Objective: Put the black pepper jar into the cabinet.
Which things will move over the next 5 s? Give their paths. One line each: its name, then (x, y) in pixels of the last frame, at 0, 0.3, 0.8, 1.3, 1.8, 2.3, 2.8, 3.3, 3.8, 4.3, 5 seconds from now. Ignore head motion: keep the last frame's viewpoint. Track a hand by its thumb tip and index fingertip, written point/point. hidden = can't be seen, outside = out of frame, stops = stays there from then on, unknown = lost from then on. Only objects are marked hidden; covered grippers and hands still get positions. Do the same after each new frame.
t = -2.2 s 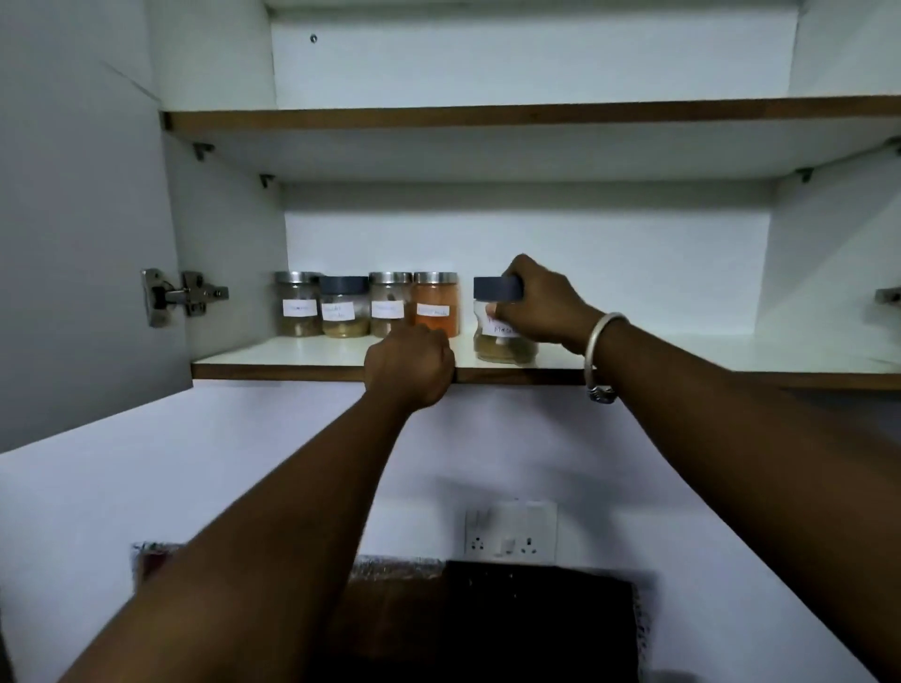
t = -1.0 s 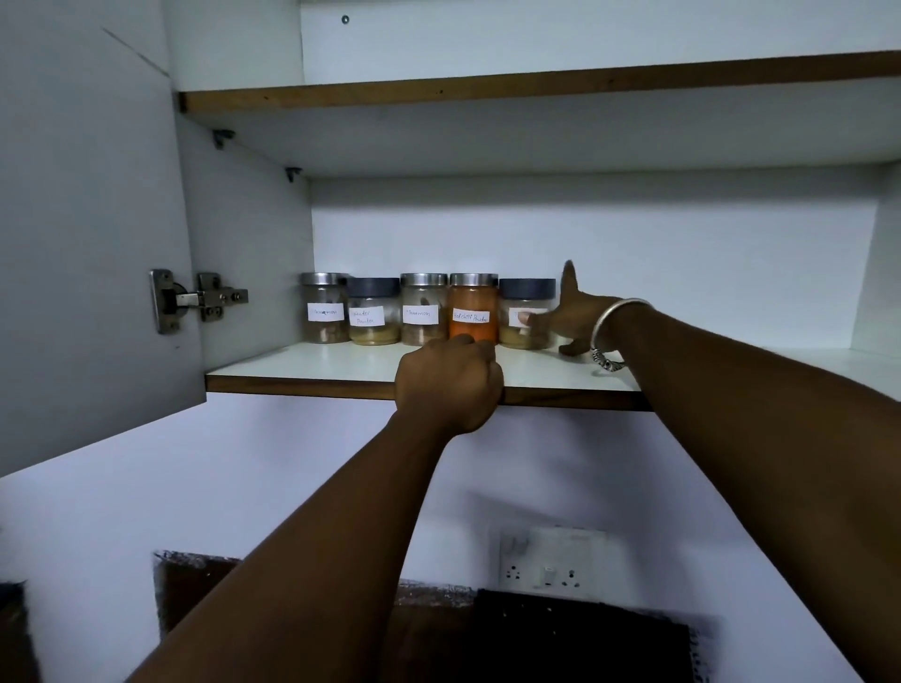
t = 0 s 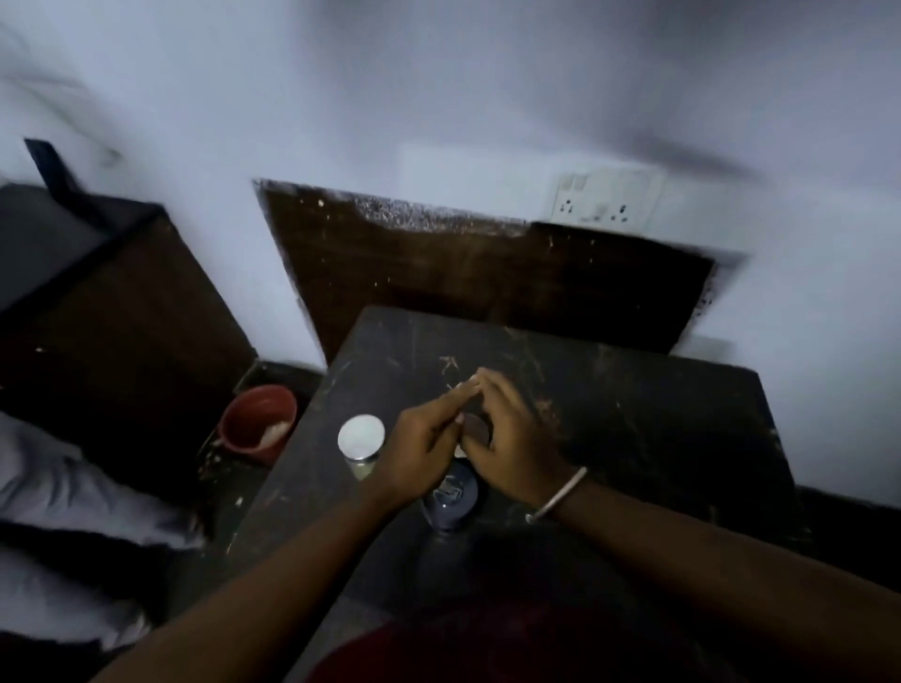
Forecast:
black pepper jar with grey lid: (452, 497) (446, 496) (458, 454) (546, 300) (657, 291) (680, 286) (675, 290) (670, 288) (672, 263) outside outside
left hand: (453, 416)/(474, 378) (434, 511)/(450, 470) (426, 443)/(434, 408) (519, 250)/(528, 198) (624, 199)/(642, 170) (654, 186)/(664, 156) (644, 183)/(665, 153) (650, 173)/(661, 149) (655, 145)/(667, 127) outside outside
right hand: (464, 429)/(476, 386) (432, 527)/(451, 472) (448, 459)/(467, 414) (612, 252)/(597, 221) (746, 220)/(719, 174) (788, 209)/(749, 158) (795, 209)/(752, 161) (803, 203)/(759, 155) (835, 161)/(779, 117) outside outside

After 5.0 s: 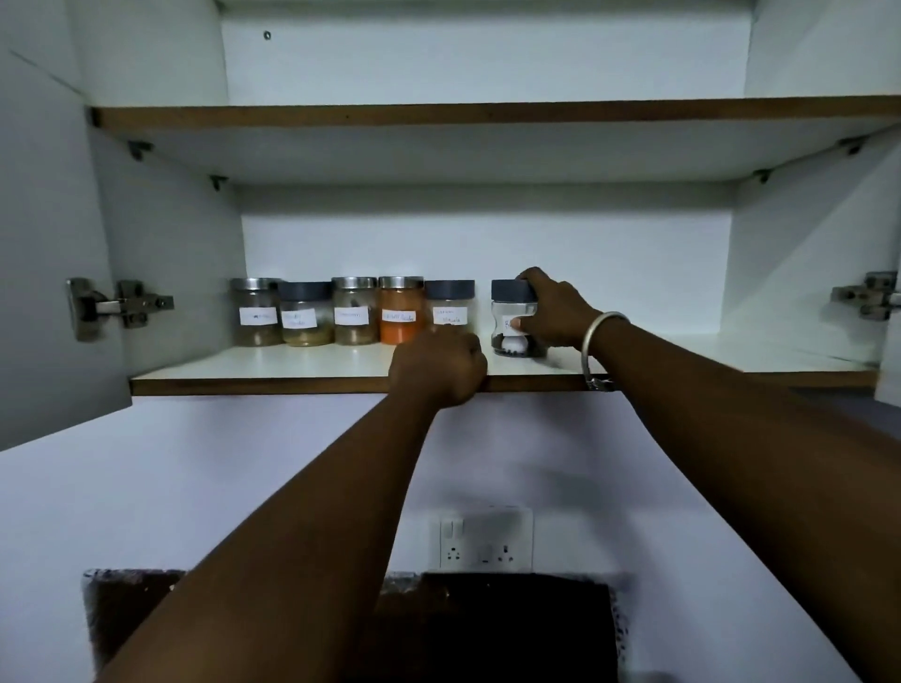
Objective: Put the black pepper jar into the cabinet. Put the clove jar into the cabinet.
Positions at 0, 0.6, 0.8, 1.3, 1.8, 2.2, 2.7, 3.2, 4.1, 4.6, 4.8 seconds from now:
black pepper jar with grey lid: (515, 318) (494, 313) stops
left hand: (478, 348)/(474, 357) (480, 348)/(476, 345) (477, 348)/(477, 351) (469, 355)/(471, 366) outside outside outside outside outside outside outside
right hand: (512, 326)/(519, 291) (494, 316)/(501, 286) (485, 331)/(534, 263) (485, 371)/(495, 378) outside outside outside outside outside outside outside

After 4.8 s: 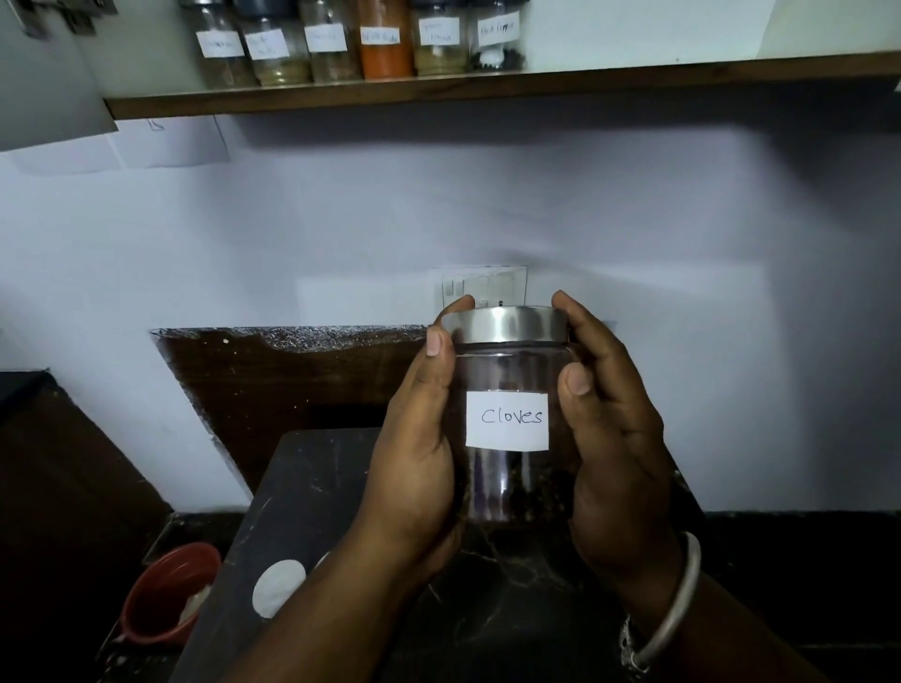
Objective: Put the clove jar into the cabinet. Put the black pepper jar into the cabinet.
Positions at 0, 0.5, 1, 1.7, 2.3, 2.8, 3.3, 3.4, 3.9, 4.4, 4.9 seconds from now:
cloves jar with steel lid: (510, 417) (513, 395) (526, 220) (570, 1) (553, 23) stops
black pepper jar with steel lid: (334, 587) (334, 587) (334, 587) (334, 587) (334, 587) (334, 587) (334, 587) (334, 587) (334, 587) (351, 596) (400, 523)
left hand: (454, 337)/(497, 323) (462, 319)/(506, 301) (479, 163)/(505, 138) (498, 45)/(484, 81) (491, 58)/(488, 80) (486, 58)/(484, 85) (495, 60)/(501, 78) (481, 87)/(497, 89) (302, 487)/(316, 471) (281, 579)/(301, 567) (399, 478)/(420, 434)
right hand: (574, 376)/(564, 309) (576, 358)/(568, 293) (526, 244)/(578, 86) (564, 4)/outside (552, 22)/outside (533, 67)/outside (480, 122)/(505, 77) (452, 167)/(472, 88) (334, 528)/(335, 475) (344, 631)/(349, 556) (433, 513)/(416, 445)

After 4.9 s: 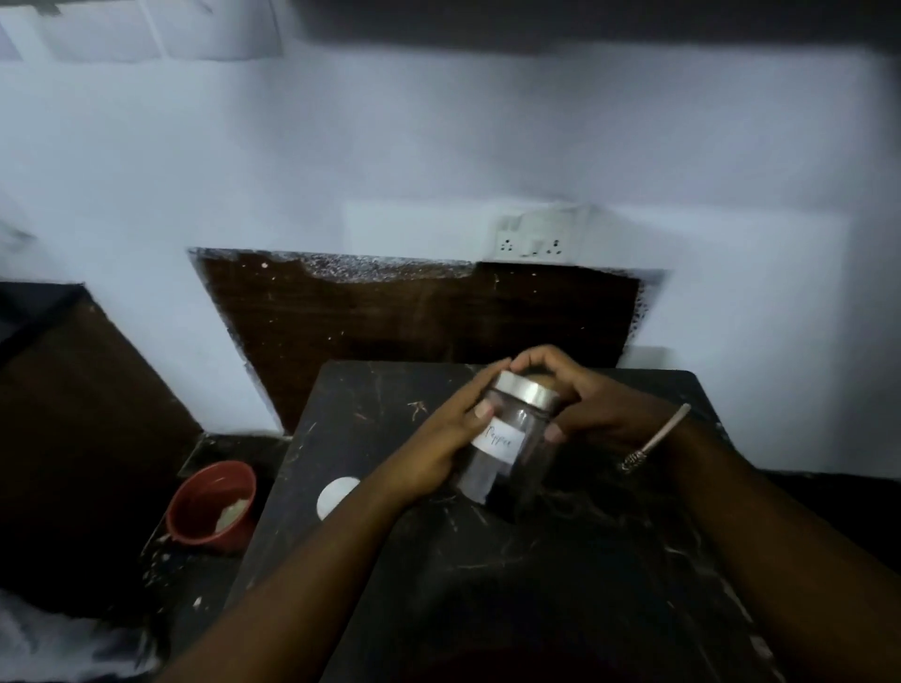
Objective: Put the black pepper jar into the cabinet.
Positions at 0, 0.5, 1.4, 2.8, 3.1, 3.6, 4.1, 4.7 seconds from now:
black pepper jar with steel lid: (507, 444) (723, 369) (882, 343) outside outside outside outside outside
left hand: (506, 401)/(514, 362) (613, 285)/(629, 250) (682, 257)/(769, 209) outside outside outside outside outside
right hand: (543, 436)/(511, 371) (743, 307)/(725, 242) (835, 274)/(783, 213) outside outside outside outside (631, 55)/outside

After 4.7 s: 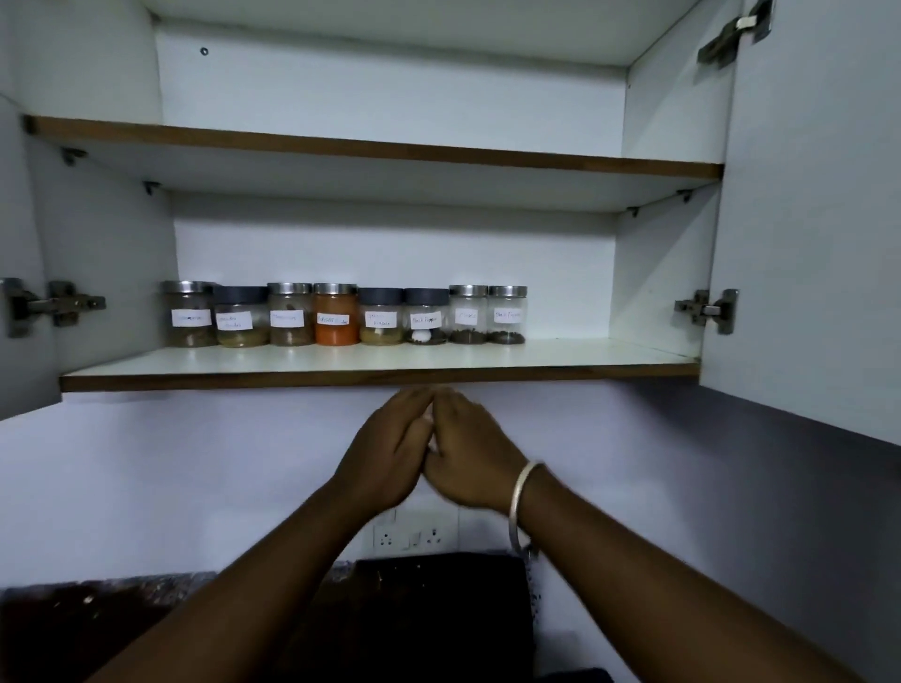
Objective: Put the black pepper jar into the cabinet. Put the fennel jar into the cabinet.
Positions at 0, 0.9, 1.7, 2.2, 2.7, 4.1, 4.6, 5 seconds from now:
fennel jar with steel lid: hidden outside outside outside outside (521, 381) (558, 313) (541, 311)
left hand: (428, 415)/(450, 397) outside outside outside outside/(301, 672) (477, 336)/(475, 295) (484, 331)/(471, 320) (484, 337)/(471, 325)
right hand: (420, 440)/(431, 396) outside outside outside outside/(370, 645) (509, 368)/(536, 315) (550, 312)/(573, 291) (538, 313)/(553, 291)

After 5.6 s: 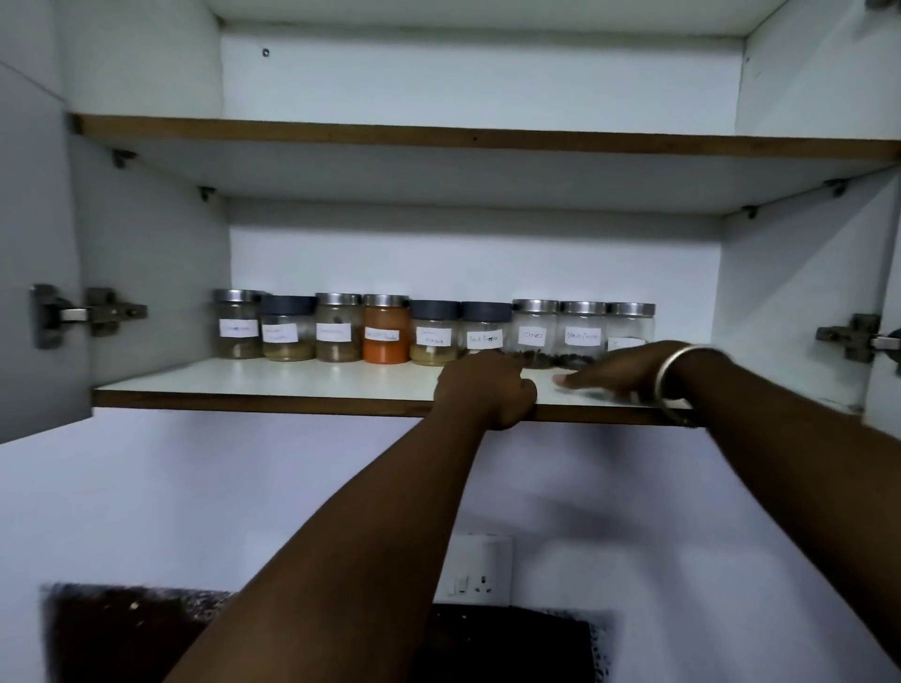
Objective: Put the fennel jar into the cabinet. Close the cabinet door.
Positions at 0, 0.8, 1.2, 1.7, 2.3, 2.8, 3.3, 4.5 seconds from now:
wood-grain cabinet door with white inside: (38, 232) (38, 232) (38, 232) outside (212, 162) (270, 146) (290, 181) hidden
left hand: (524, 381)/(510, 395) outside/(6, 236) unknown
right hand: (553, 379)/(580, 385) outside unknown

